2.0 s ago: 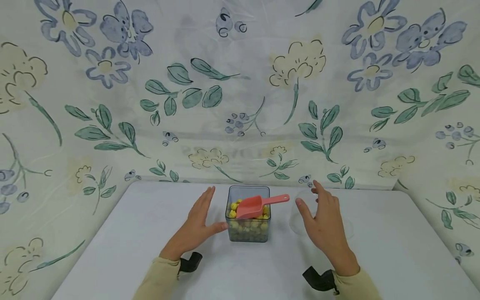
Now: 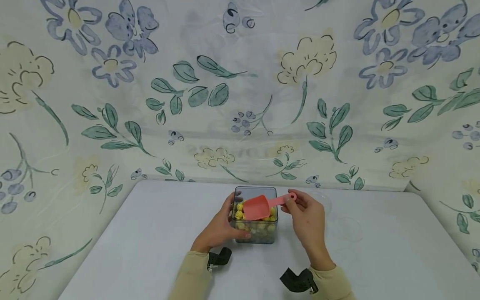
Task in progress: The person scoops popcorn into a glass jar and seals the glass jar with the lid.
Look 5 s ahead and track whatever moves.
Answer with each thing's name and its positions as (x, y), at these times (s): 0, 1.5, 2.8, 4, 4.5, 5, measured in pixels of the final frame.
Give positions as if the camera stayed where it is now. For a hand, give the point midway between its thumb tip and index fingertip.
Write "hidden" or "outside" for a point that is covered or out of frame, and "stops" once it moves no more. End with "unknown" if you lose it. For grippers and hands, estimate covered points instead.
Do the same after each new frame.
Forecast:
right hand: (274, 192) (262, 194) (256, 196) (261, 191) (264, 190) (268, 194)

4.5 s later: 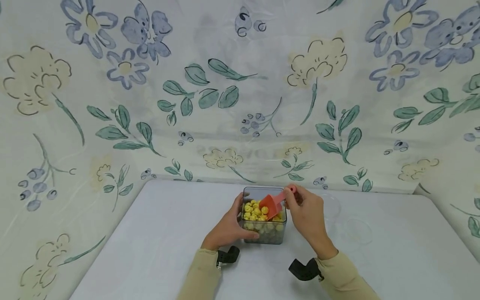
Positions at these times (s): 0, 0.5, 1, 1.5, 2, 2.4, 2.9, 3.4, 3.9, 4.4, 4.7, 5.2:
right hand: (272, 191) (276, 195) (277, 195) (276, 195) (273, 197) (270, 198) (271, 199) (273, 202) (274, 201) (277, 200) stops

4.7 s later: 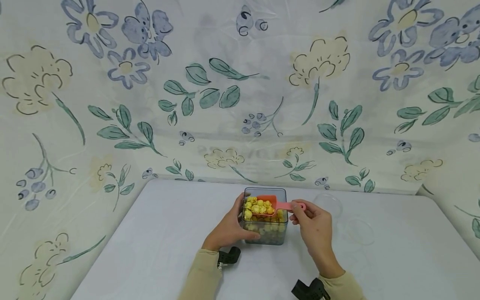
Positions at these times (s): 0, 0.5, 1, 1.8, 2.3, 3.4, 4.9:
pink plastic scoop: (275, 206) (276, 207) (274, 204) (271, 204) (273, 203) (283, 201) (313, 201)
scoopful of yellow popcorn: (263, 208) (263, 209) (261, 204) (259, 204) (261, 202) (270, 202) (300, 200)
right hand: (280, 200) (280, 200) (281, 200) (278, 200) (281, 200) (293, 197) (324, 197)

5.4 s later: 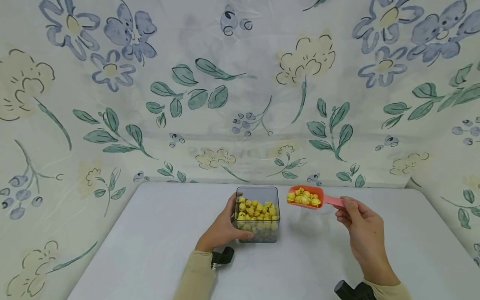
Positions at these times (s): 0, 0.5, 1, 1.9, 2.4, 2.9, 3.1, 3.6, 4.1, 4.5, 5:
pink plastic scoop: (318, 198) (329, 200) (339, 201) (347, 203) (350, 202) (351, 201) stops
scoopful of yellow popcorn: (305, 197) (315, 198) (325, 199) (334, 202) (336, 201) (336, 201) (337, 200) (336, 200) (327, 202) (311, 222) (311, 222)
right hand: (329, 196) (339, 197) (350, 199) (359, 200) (361, 198) (361, 196) (361, 196) stops

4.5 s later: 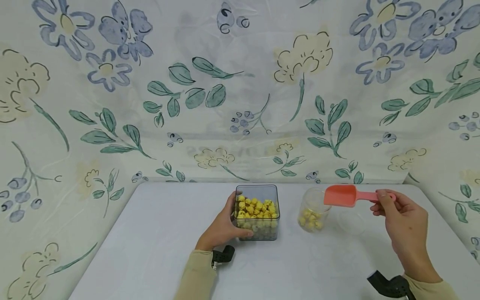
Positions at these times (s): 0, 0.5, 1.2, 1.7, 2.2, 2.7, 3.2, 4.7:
pink plastic scoop: (353, 196) (351, 195) (340, 191) (326, 188) (311, 187) (300, 188) (289, 189) (268, 197)
right hand: (363, 190) (360, 189) (351, 186) (336, 183) (320, 181) (307, 182) (295, 183) (259, 194)

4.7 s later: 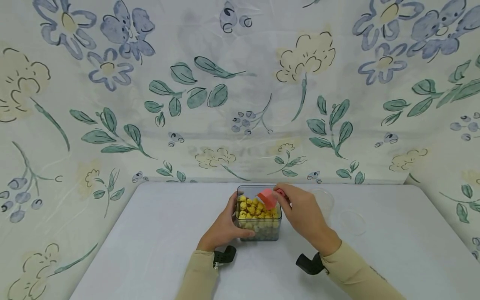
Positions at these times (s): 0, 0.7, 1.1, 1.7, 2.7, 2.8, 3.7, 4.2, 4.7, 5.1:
pink plastic scoop: (270, 197) (269, 200) (266, 202) (268, 202) (265, 204) (265, 204) (264, 204) stops

